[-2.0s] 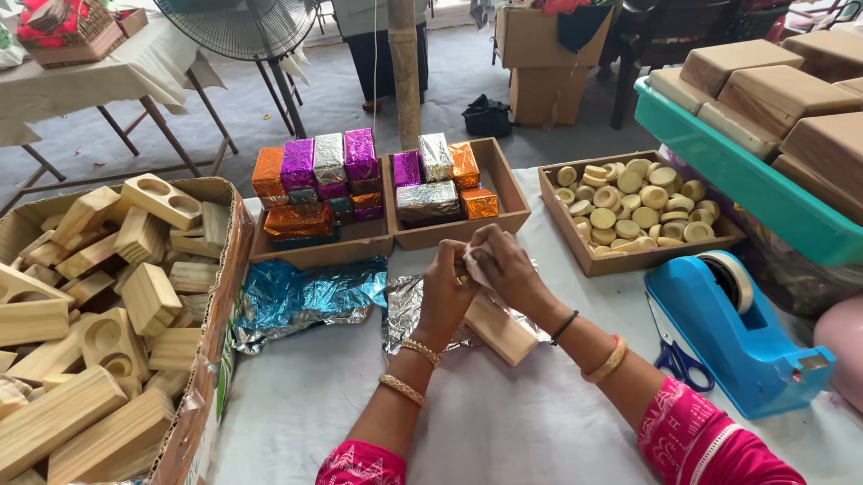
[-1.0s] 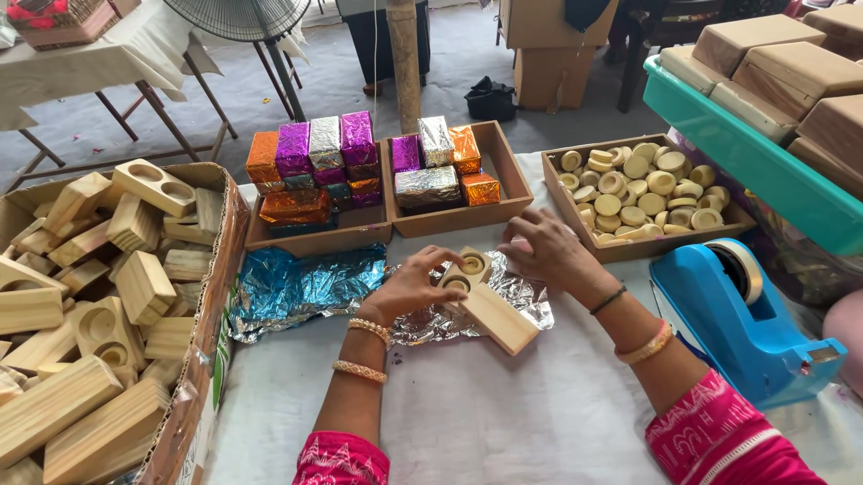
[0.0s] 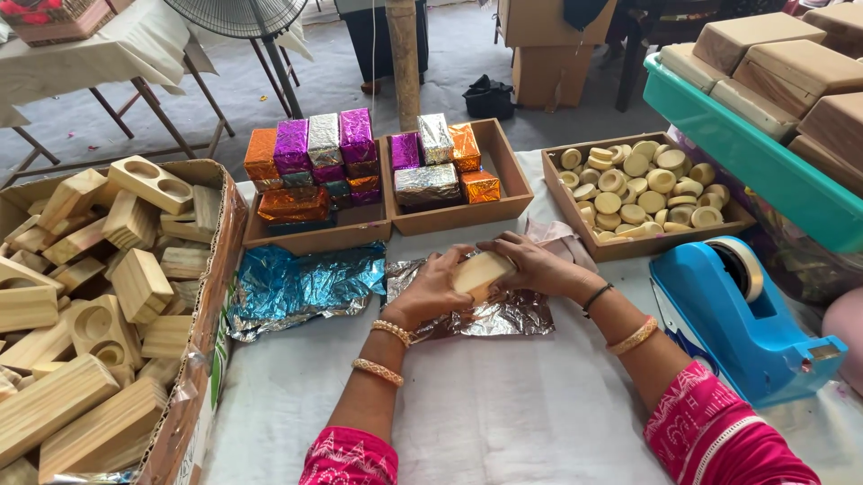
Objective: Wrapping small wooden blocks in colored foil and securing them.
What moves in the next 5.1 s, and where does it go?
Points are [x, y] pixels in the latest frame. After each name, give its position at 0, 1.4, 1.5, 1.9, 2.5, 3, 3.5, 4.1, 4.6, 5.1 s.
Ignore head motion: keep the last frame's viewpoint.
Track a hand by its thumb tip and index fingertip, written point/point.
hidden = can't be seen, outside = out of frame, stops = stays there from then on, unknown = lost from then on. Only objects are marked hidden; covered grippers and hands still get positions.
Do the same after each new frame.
wooden block with two round holes: [481, 286] [489, 235] [481, 248] [490, 245] [460, 272] [448, 294] [457, 294] [465, 291] [460, 288] [459, 285]
plain wooden block lid: [481, 272] [490, 223] [481, 236] [490, 231] [465, 256] [452, 278] [460, 279] [465, 274] [460, 272] [459, 270]
magenta and silver foil sheet: [472, 304] [466, 309] [460, 314] [464, 290] [451, 300] [453, 304] [460, 313] [451, 267] [464, 299] [468, 310]
left hand: [472, 305]/[472, 250] [439, 292]/[445, 263] [433, 293]/[451, 274] [442, 280]/[448, 255] [431, 284]/[430, 259] [424, 295]/[446, 259] [440, 306]/[444, 265] [427, 253]/[412, 236] [423, 244]/[421, 241] [432, 259]/[437, 253]
right hand: [492, 293]/[476, 246] [487, 250]/[494, 210] [480, 260]/[488, 223] [495, 243]/[500, 216] [480, 280]/[473, 241] [467, 278]/[471, 252] [487, 246]/[497, 238] [477, 249]/[480, 229] [475, 300]/[463, 252] [477, 298]/[470, 256]

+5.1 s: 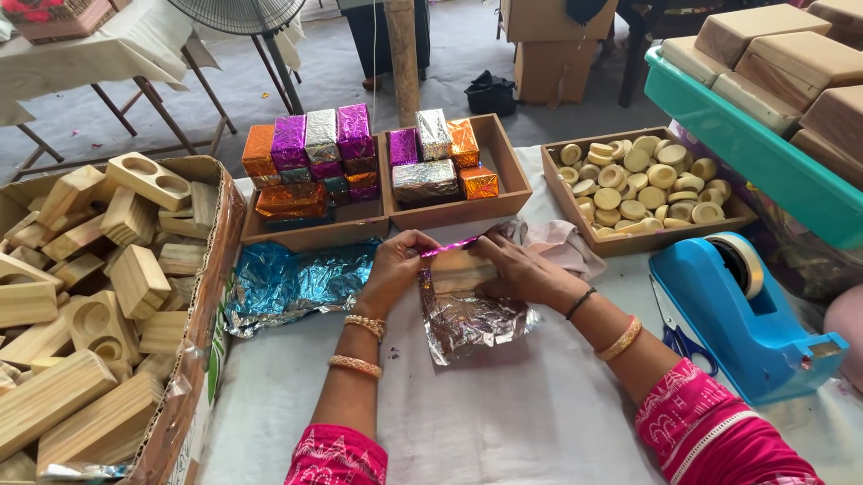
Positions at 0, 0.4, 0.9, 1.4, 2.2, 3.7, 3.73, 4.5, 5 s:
magenta and silver foil sheet: [468, 299] [470, 305] [472, 285] [479, 306] [479, 298] [481, 298] [480, 299] [483, 281] [483, 284]
left hand: [435, 255]/[439, 248] [435, 278]/[437, 269] [429, 291]/[430, 282] [466, 283]/[468, 257] [462, 279]/[463, 263] stops
right hand: [479, 293]/[472, 251] [485, 288]/[474, 233] [493, 277]/[481, 264] [485, 282]/[478, 265] [495, 278]/[489, 263] [492, 277]/[485, 249] [493, 276]/[485, 251] [577, 274]/[583, 262] [816, 315]/[818, 308]

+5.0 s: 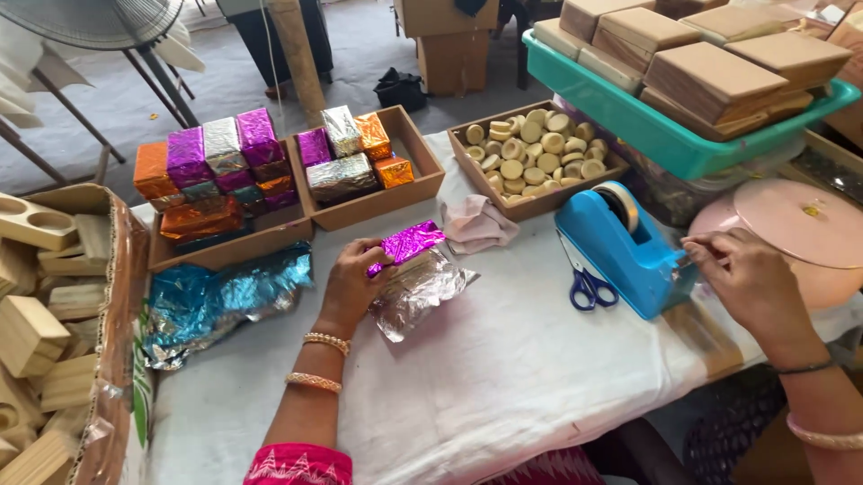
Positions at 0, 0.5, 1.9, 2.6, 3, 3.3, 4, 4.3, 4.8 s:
magenta and silver foil sheet: [417, 272] [419, 277] [417, 280] [415, 283] [414, 282] [414, 272] [415, 270] [417, 269] [402, 252]
left hand: [393, 268]/[389, 258] [396, 269]/[390, 258] [395, 270]/[389, 262] [401, 268]/[393, 259] [401, 269]/[394, 260] [400, 270]/[393, 259] [406, 256]/[393, 252] [403, 256]/[394, 252] [392, 263]/[394, 258]
right hand: [689, 247]/[690, 241] [689, 246]/[691, 241] [574, 294]/[571, 288] [411, 263]/[414, 259] [409, 264]/[411, 260] [410, 262]/[420, 248] [429, 253]/[434, 235] [446, 310]/[423, 269] [424, 245]/[424, 231]

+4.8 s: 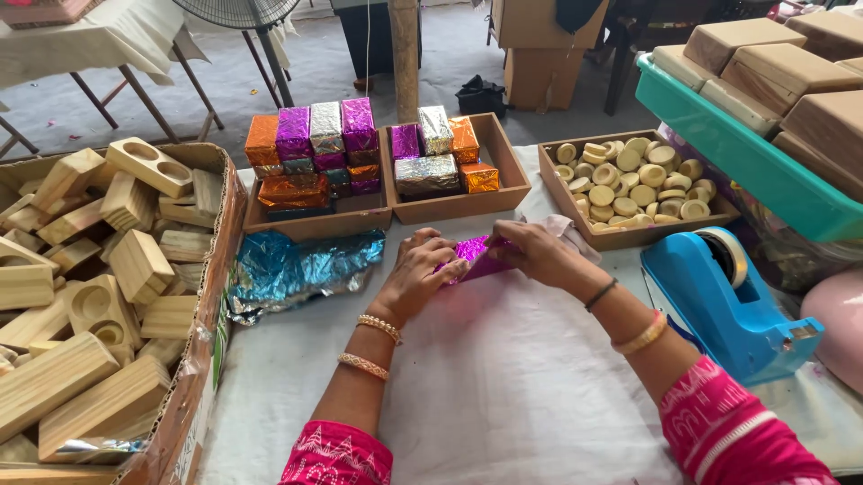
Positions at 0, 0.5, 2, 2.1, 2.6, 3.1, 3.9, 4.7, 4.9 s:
left hand: [462, 267]/[463, 262] [452, 261]/[438, 256] [428, 238]/[434, 236] [428, 238]/[436, 234] [425, 238]/[436, 232] [423, 241]/[431, 231] [440, 254]/[434, 244] [423, 241]/[435, 235] [439, 253]/[436, 236]
right hand: [496, 256]/[499, 242] [482, 239]/[495, 229] [482, 234]/[493, 225] [485, 230]/[490, 214] [496, 221]/[497, 216] [490, 243]/[486, 229] [494, 236]/[486, 230] stops

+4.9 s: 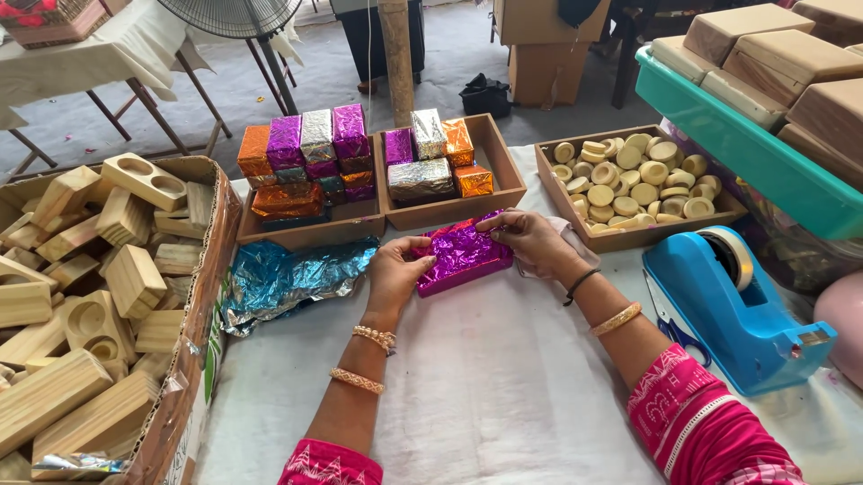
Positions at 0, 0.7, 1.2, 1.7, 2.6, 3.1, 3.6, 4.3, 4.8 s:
left hand: [434, 258]/[430, 241] [438, 262]/[431, 246] [436, 251]/[426, 259] [430, 255]/[419, 261] [428, 255]/[427, 249] [458, 264]/[455, 240] [471, 279]/[457, 243] [482, 292]/[472, 241] [473, 292]/[464, 243]
right hand: [489, 234]/[478, 231] [490, 239]/[480, 237] [486, 234]/[494, 241] [480, 236]/[492, 239] [484, 242]/[463, 245] [483, 243]/[465, 244] [487, 248]/[469, 240] [571, 222]/[561, 209] [796, 312]/[787, 307]

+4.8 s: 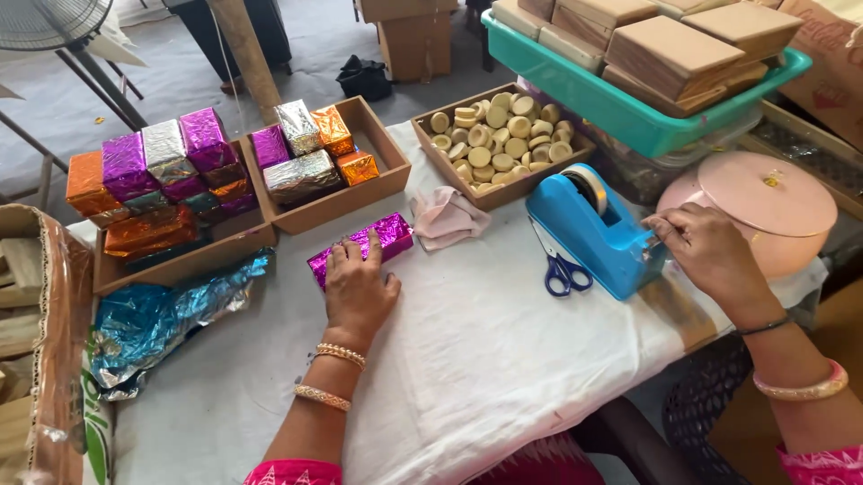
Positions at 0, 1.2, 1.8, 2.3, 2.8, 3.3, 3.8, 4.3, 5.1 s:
left hand: [390, 274]/[370, 228] [392, 275]/[372, 230] [393, 281]/[373, 231] [391, 279]/[369, 233] [394, 281]/[371, 232] [375, 268]/[357, 232] [340, 253]/[334, 253] stops
right hand: [655, 225]/[650, 222] [670, 287]/[671, 287] [392, 234]/[398, 223] [377, 223]/[385, 218] [397, 229]/[391, 227] [380, 234]/[372, 229] [387, 232]/[368, 220] [530, 204]/[524, 182] [678, 222]/[674, 221]

